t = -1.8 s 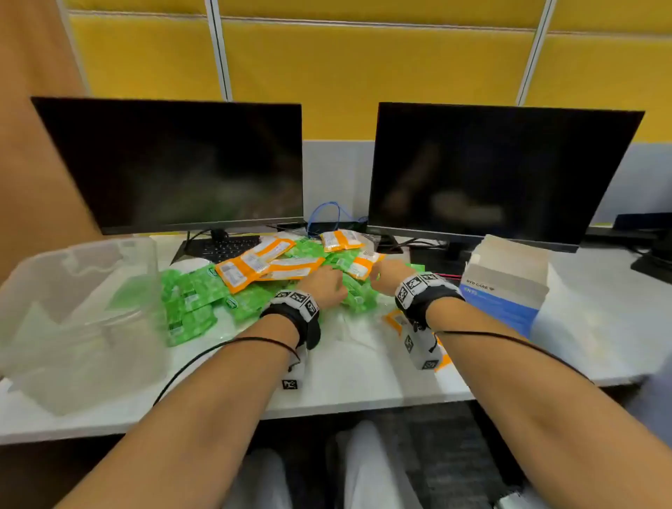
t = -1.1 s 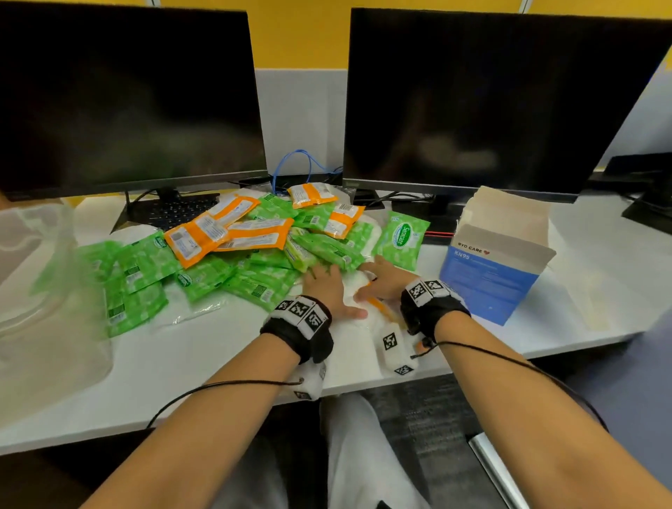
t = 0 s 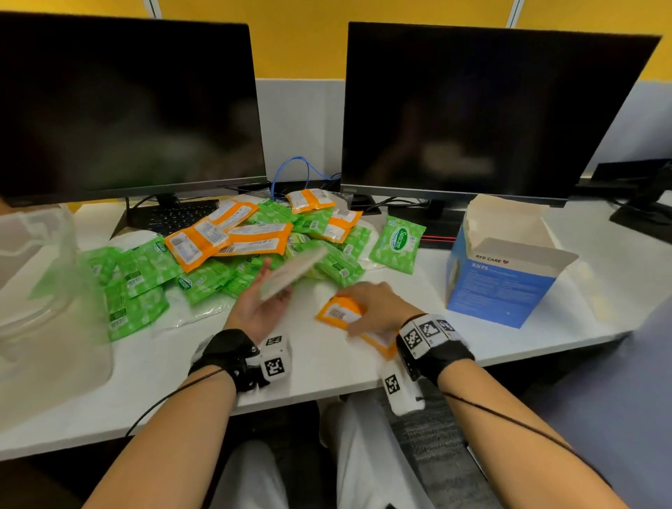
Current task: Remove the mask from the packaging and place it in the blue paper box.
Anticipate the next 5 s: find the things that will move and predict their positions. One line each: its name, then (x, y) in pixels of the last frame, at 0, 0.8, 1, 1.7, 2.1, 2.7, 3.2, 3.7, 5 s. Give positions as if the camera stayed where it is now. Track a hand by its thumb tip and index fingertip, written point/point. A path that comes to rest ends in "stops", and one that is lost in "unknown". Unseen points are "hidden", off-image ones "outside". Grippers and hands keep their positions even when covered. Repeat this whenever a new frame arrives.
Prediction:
blue KN95 paper box: (504, 268) (522, 264) (471, 268) (415, 286) (415, 286) (410, 284) (412, 278) (459, 267) (454, 264)
white mask in clear wrapper: (292, 271) (296, 240) (296, 247) (360, 204) (443, 173) (389, 258) hidden hidden hidden
orange and white packet: (355, 323) (292, 316) stops
left hand: (271, 272)/(273, 263) (286, 275)/(285, 265) (288, 277)/(285, 272) (315, 218)/(324, 211) (415, 252)/(383, 191) (361, 244)/(350, 207) (370, 246)/(374, 243) (379, 273)/(376, 264) (251, 308)/(204, 294)
right hand: (350, 334)/(338, 292) (453, 235)/(464, 229) (440, 262)/(444, 249) (404, 191)/(385, 199) (462, 175)/(469, 156) (391, 238)/(391, 217) (373, 257)/(372, 276) (380, 253)/(394, 206) (265, 266)/(269, 253)

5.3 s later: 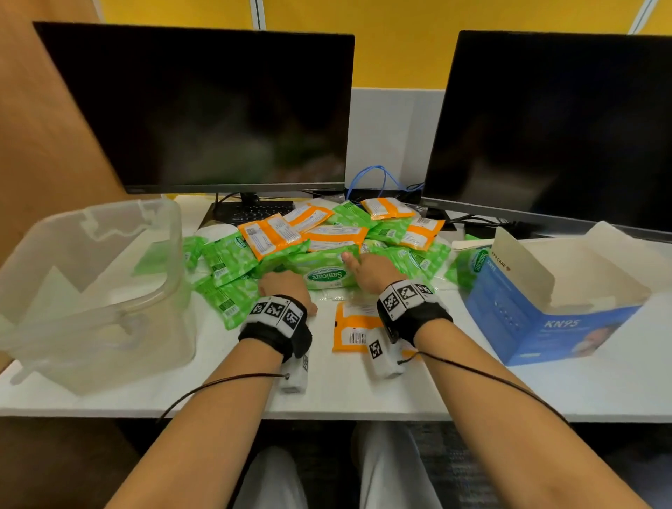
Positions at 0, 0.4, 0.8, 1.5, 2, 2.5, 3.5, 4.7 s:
blue KN95 paper box: (560, 299) (560, 299) (560, 299) (560, 299) (560, 299) (560, 299) (552, 316) (563, 314)
white mask in clear wrapper: hidden hidden hidden (325, 289) (376, 236) (565, 164) hidden hidden
left hand: (315, 309)/(294, 303) (309, 310)/(303, 308) (302, 300)/(306, 292) (336, 250)/(327, 261) (336, 207)/(347, 214) (463, 201)/(458, 183) (484, 280)/(488, 256) (351, 308)/(340, 289)
right hand: (340, 251)/(356, 279) (340, 305)/(351, 290) (337, 294)/(344, 286) (348, 285)/(359, 294) (402, 256)/(395, 243) (604, 156)/(600, 158) (502, 260)/(493, 284) (388, 312)/(384, 296)

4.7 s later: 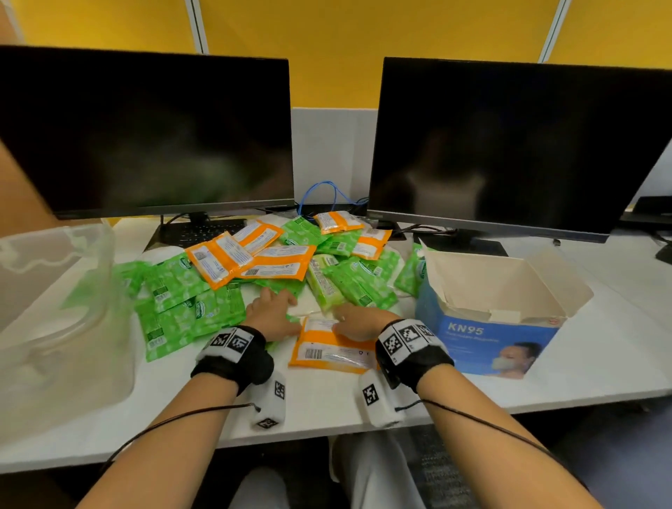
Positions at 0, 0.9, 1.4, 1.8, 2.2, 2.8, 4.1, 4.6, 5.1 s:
white mask in clear wrapper: hidden (312, 294) (280, 288) (304, 284) (287, 264) (284, 261) (294, 261) (275, 249) (386, 205)
white mask in clear wrapper: hidden hidden hidden hidden hidden (373, 279) (367, 276) (373, 196) (520, 258)
light green wipes pack: (323, 281) (317, 252) (315, 263) stops
left hand: (303, 324)/(292, 305) (298, 278)/(282, 262) (249, 279)/(240, 273) (284, 289)/(285, 287) (282, 288)/(287, 271) (296, 284)/(292, 277) (296, 282)/(301, 273) (281, 273)/(282, 271) (372, 229)/(376, 218)
right hand: (336, 325)/(334, 309) (331, 300)/(328, 273) (356, 285)/(346, 281) (373, 275)/(370, 263) (356, 282)/(351, 278) (364, 288)/(388, 269) (358, 285)/(374, 277) (402, 155)/(408, 161) (550, 206)/(546, 201)

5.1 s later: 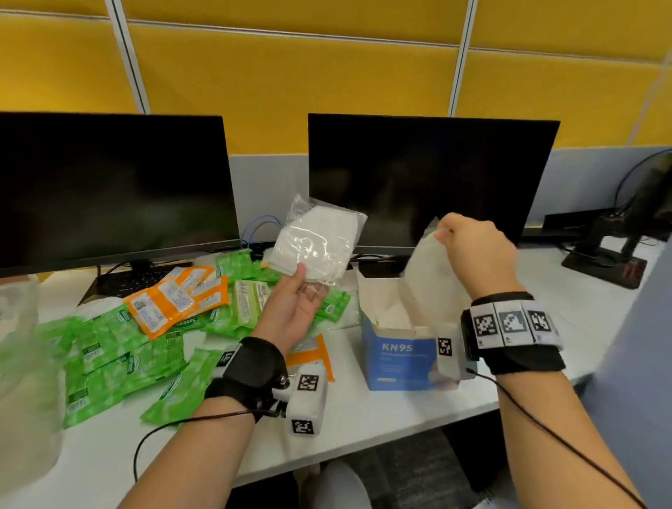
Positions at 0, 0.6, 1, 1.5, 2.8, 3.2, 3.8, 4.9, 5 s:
blue KN95 paper box: (410, 334) (410, 334) (410, 334) (410, 334) (386, 323) (389, 318) (390, 319) (363, 329) (363, 329)
white mask in clear wrapper: (316, 241) (342, 256) (354, 253) (386, 271) hidden hidden hidden hidden hidden
white mask in clear wrapper: (433, 278) (344, 320) hidden hidden hidden hidden hidden hidden hidden
white mask in clear wrapper: hidden hidden hidden hidden hidden hidden hidden (292, 237) (318, 243)
left hand: (305, 264)/(309, 253) (330, 269)/(331, 251) (366, 293)/(362, 277) (344, 307)/(346, 292) (306, 302)/(312, 299) (287, 326)/(295, 314) (325, 320)/(324, 315) (230, 245)/(233, 234) (263, 257)/(278, 248)
right hand: (447, 233)/(445, 229) (351, 298)/(346, 309) (359, 281)/(354, 273) (401, 244)/(401, 229) (331, 294)/(363, 289) (337, 289)/(364, 284) (337, 288)/(362, 285) (362, 243)/(335, 268) (376, 237)/(337, 262)

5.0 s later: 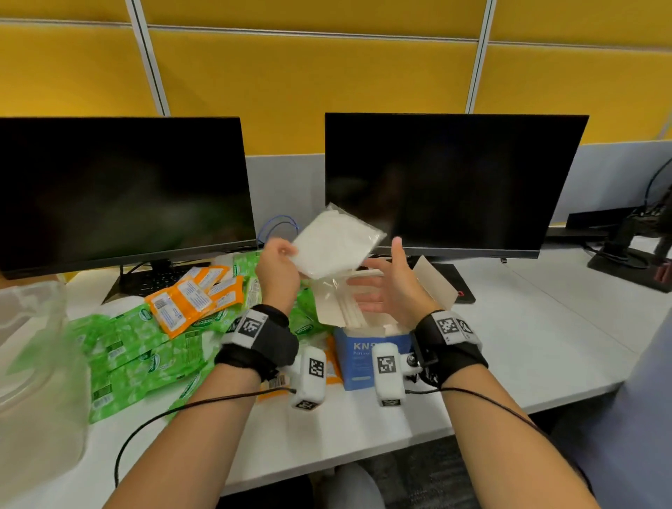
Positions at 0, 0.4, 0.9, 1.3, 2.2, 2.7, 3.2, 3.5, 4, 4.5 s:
blue KN95 paper box: (380, 330) (380, 330) (389, 334) (389, 333) (385, 331) (402, 328) (407, 325) stops
white mask in clear wrapper: (335, 244) (368, 265) (397, 255) (376, 294) (362, 313) hidden hidden hidden hidden hidden
white mask in clear wrapper: hidden hidden hidden hidden hidden hidden hidden hidden (287, 283) (302, 241)
light green wipes pack: (266, 298) (266, 298) (266, 298) (266, 298) (266, 298) (266, 298) (252, 295) stops
left hand: (280, 258)/(295, 249) (326, 261)/(331, 252) (367, 309)/(341, 264) (359, 298)/(348, 271) (343, 280)/(325, 273) (328, 264)/(331, 272) (252, 319)/(245, 300) (249, 315)/(242, 300) (243, 311)/(241, 304) (246, 314)/(236, 295)
right hand: (394, 238)/(354, 263) (392, 254)/(365, 256) (406, 253)/(412, 246) (376, 285)/(386, 287) (360, 295)/(366, 312) (363, 264)/(365, 247) (264, 308)/(270, 300) (285, 301)/(291, 293) (290, 284)/(290, 281) (292, 264)/(289, 252)

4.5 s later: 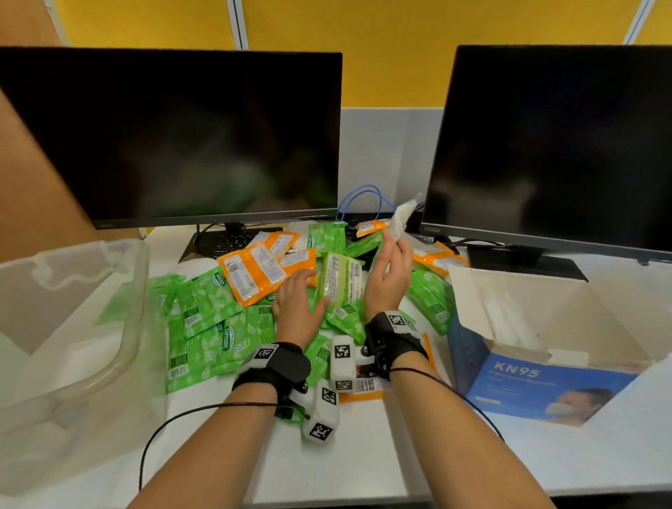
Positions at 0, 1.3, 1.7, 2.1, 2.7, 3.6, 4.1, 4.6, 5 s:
white mask in clear wrapper: (403, 217) (265, 243) (282, 246) (286, 246) (290, 251) (285, 250) (286, 253) (271, 248) (294, 186)
white mask in clear wrapper: hidden hidden hidden hidden hidden hidden hidden (319, 238) (354, 196)
left hand: (327, 296)/(317, 272) (262, 281)/(261, 272) (274, 278)/(279, 269) (275, 277)/(281, 270) (276, 278)/(276, 271) (276, 278)/(274, 272) (275, 281)/(271, 273) (269, 280)/(264, 274) (289, 214)/(292, 214)
right hand: (389, 245)/(384, 230) (340, 278)/(340, 279) (342, 283)/(342, 297) (340, 294)/(347, 271) (340, 294)/(340, 295) (341, 286)/(341, 287) (336, 286)/(336, 287) (356, 216)/(350, 226) (408, 151)/(400, 164)

